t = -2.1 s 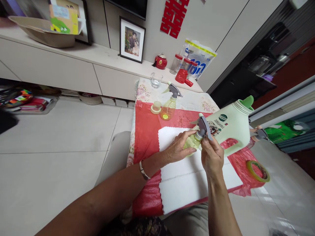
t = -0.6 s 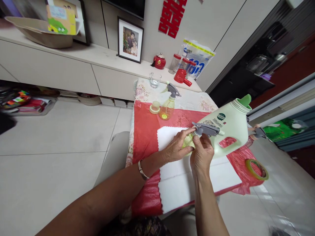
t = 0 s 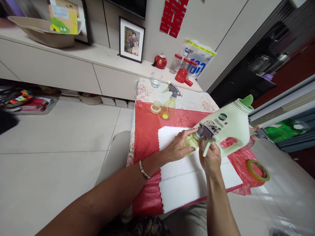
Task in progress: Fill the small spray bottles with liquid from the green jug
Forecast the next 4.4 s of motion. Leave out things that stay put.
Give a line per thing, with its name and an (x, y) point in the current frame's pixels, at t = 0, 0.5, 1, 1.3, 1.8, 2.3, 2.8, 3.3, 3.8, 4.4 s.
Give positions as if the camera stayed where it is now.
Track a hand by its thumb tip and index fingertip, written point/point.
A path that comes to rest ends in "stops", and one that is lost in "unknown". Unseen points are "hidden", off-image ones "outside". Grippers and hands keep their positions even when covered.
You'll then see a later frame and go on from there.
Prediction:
yellow translucent spray bottle: (191, 141) (190, 141) (190, 142) (191, 141) (189, 141) (189, 141) (195, 155) (201, 166) (204, 172) (262, 166)
grey trigger spray head: (205, 132) (201, 129) (202, 127) (202, 127) (204, 128) (204, 128) (221, 141) (238, 153) (250, 166) (311, 166)
left hand: (194, 150)/(197, 129) (194, 151)/(195, 131) (194, 150)/(195, 130) (194, 150)/(195, 128) (195, 150)/(192, 125) (195, 150)/(191, 125) (196, 169)/(199, 147) (198, 181)/(204, 160) (194, 185)/(206, 164) (198, 161)/(202, 151)
right hand: (199, 141)/(198, 139) (193, 138)/(198, 131) (196, 137)/(199, 132) (197, 138)/(197, 131) (196, 136)/(196, 132) (195, 136)/(195, 133) (207, 150)/(204, 144) (222, 163)/(209, 149) (229, 172)/(208, 152) (285, 157)/(288, 159)

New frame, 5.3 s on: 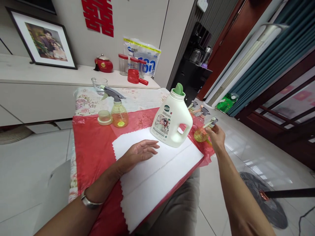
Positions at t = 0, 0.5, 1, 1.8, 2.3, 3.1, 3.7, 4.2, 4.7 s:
yellow translucent spray bottle: (201, 135) (194, 138) stops
yellow translucent spray bottle: (119, 115) (119, 115) (119, 111) (139, 135) (144, 144) (149, 146) (152, 147) (128, 136) (123, 136)
grey trigger spray head: (114, 94) (114, 94) (114, 94) (130, 115) (143, 127) (147, 128) (151, 115) (142, 125) (139, 129)
left hand: (151, 153)/(156, 143) (143, 139)/(142, 131) (124, 118)/(108, 105) (141, 141)/(133, 130) (149, 150)/(139, 136) (151, 156)/(144, 137) (154, 161)/(146, 137) (134, 141)/(118, 130) (129, 138)/(110, 129)
right hand: (209, 124)/(210, 125) (173, 157)/(173, 152) (164, 157)/(162, 152) (161, 159)/(161, 154) (139, 138)/(149, 132) (138, 140)/(147, 130) (147, 125)/(152, 116) unknown

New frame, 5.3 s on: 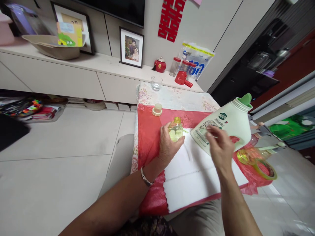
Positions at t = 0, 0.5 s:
yellow translucent spray bottle: (175, 130) (185, 137)
left hand: (181, 136)/(172, 124) (188, 147)/(183, 129)
right hand: (206, 132)/(207, 127) (231, 142)/(233, 136)

